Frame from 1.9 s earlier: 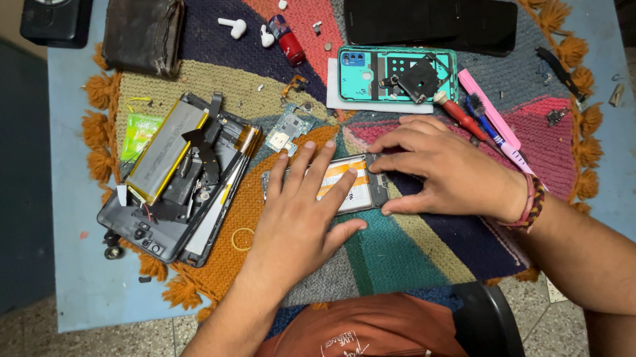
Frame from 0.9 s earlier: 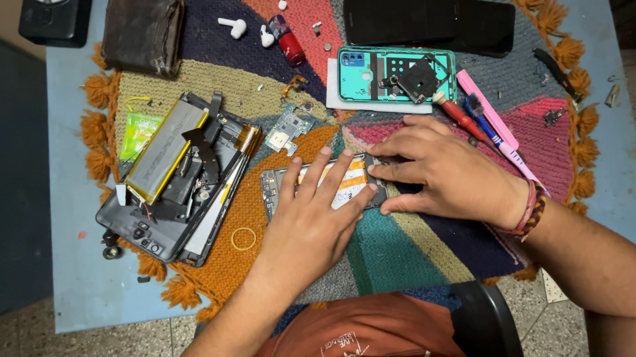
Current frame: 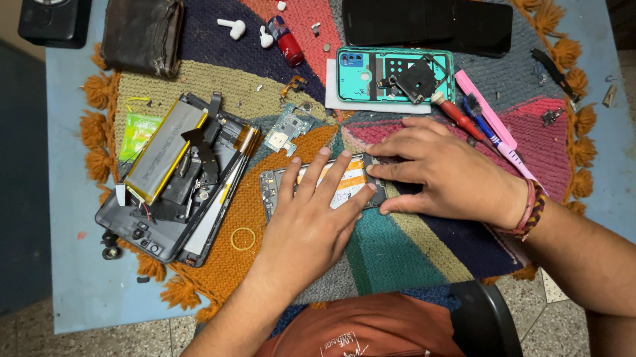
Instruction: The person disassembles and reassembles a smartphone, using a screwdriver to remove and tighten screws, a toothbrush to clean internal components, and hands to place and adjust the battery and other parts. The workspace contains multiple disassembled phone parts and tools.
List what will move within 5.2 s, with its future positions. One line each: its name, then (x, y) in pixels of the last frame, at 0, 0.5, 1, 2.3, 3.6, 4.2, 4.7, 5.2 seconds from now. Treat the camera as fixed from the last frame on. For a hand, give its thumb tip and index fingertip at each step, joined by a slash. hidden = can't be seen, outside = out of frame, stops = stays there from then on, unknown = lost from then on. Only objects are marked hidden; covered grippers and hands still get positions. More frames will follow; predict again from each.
small black plastic phone speaker cover: (376, 182) (378, 183) (392, 183) (381, 183) stops
left hand: (356, 216)/(370, 189) (357, 217)/(372, 186) (359, 219)/(358, 176) (359, 219)/(357, 177) (359, 220)/(359, 179) (359, 221)/(361, 180) (356, 219)/(373, 192) (354, 220)/(373, 192)
right hand: (388, 214)/(372, 173) (388, 215)/(372, 163) (399, 208)/(379, 159) (387, 212)/(372, 156) (387, 216)/(371, 161) (388, 215)/(378, 164) stops

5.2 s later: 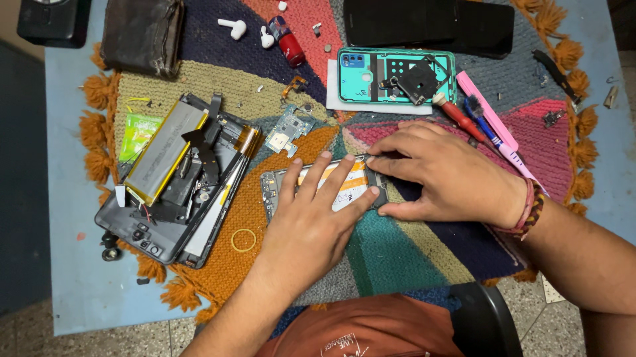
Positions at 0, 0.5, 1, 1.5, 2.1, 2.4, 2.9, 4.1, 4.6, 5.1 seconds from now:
left hand: (354, 219)/(373, 191) (355, 218)/(374, 191) (355, 217)/(373, 192) (355, 217)/(373, 191) (354, 219)/(371, 192) (355, 220)/(371, 192) (355, 218)/(373, 192) (396, 256)/(374, 191) (403, 269)/(374, 192) (402, 268)/(375, 193)
right hand: (386, 213)/(374, 165) (386, 212)/(373, 164) (385, 212)/(373, 165) (383, 213)/(371, 166) (380, 218)/(377, 183) (382, 222)/(377, 183) (424, 208)/(425, 160) (456, 179)/(462, 141) (456, 147)/(464, 112) (460, 136)/(486, 71)

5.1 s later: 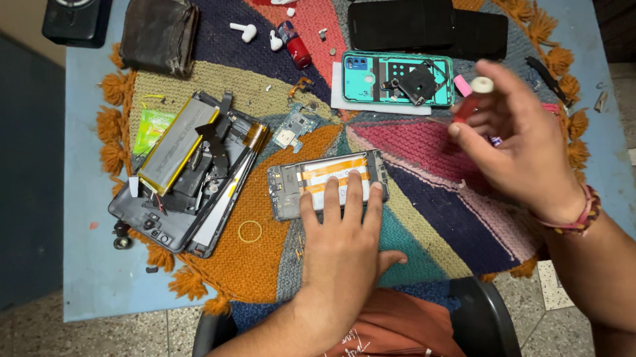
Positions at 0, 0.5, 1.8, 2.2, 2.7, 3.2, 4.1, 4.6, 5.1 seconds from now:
red-handled screwdriver with white cap: (465, 110) (412, 126) (406, 133) (404, 134) (405, 125) (402, 130) (405, 128) (397, 136) (402, 129)
left hand: (402, 260)/(375, 185) (400, 260)/(374, 185) (394, 242)/(373, 184) (394, 242)/(373, 184) (393, 242)/(374, 184) (393, 243)/(373, 184) (395, 247)/(373, 185) (402, 271)/(372, 186) (402, 273)/(374, 184)
right hand: (454, 131)/(477, 69) (409, 145)/(421, 86) (404, 149)/(411, 123) (401, 149)/(404, 128) (392, 148)/(401, 127) (391, 153)/(395, 125) (392, 149)/(403, 123) (386, 158)/(394, 134) (391, 151)/(401, 126)

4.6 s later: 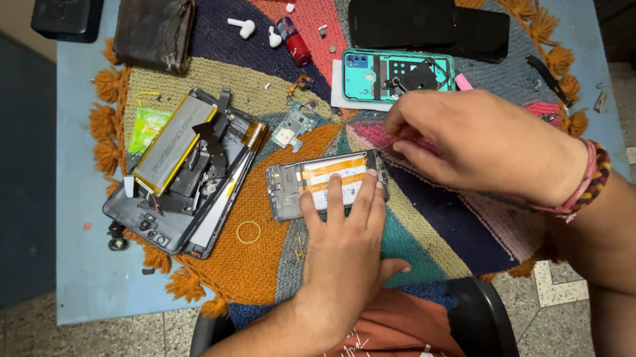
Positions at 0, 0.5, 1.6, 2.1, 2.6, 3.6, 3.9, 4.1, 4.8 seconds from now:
red-handled screwdriver with white cap: (407, 134) (411, 127) stops
left hand: (406, 270)/(377, 185) (406, 273)/(379, 183) (412, 263)/(378, 183) (408, 250)/(379, 187) (407, 248)/(381, 187) (406, 247)/(381, 188) (406, 244)/(380, 188) (415, 243)/(386, 195) (420, 244)/(388, 198)
right hand: (394, 157)/(403, 132) (398, 149)/(409, 124) (403, 147)/(407, 118) (403, 146)/(410, 117) (405, 149)/(405, 117) (406, 149)/(405, 121) (408, 151)/(403, 123) (405, 147)/(408, 123) (403, 149)/(415, 127)

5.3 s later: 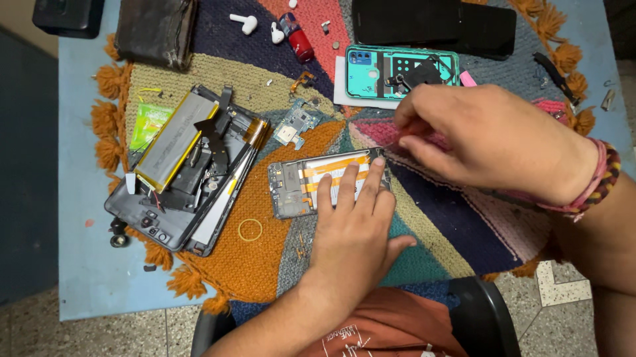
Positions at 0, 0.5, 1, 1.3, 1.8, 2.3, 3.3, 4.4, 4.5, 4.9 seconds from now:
left hand: (411, 245)/(383, 199) (410, 245)/(384, 193) (409, 244)/(383, 193) (411, 244)/(385, 189) stops
right hand: (399, 148)/(410, 122) (402, 153)/(403, 123) (399, 154)/(404, 124) (402, 150)/(413, 126) (406, 150)/(410, 121) (405, 151)/(412, 126) (412, 150)/(410, 123) (410, 144)/(413, 120) (408, 147)/(410, 122) (404, 149)/(404, 124)

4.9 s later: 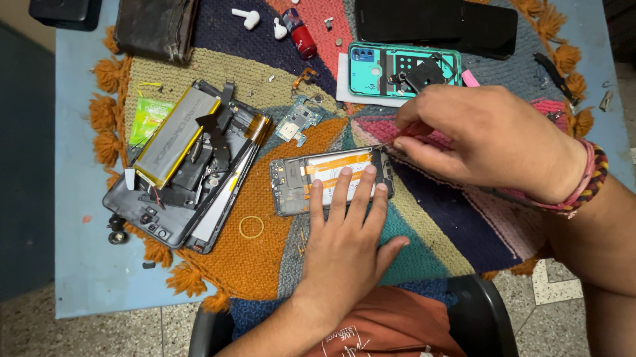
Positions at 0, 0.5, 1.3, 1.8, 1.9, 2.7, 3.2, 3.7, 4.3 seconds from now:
red-handled screwdriver with white cap: (414, 130) (413, 134) (399, 132) (404, 131) (399, 130) (409, 127) (410, 131) stops
right hand: (404, 151)/(405, 126) (406, 155)/(408, 135) (390, 155)/(392, 128) (394, 154)/(401, 125) (394, 154)/(392, 120) (399, 151)/(403, 119) (398, 154)/(403, 128) (401, 152)/(401, 123) (404, 153)/(396, 120)

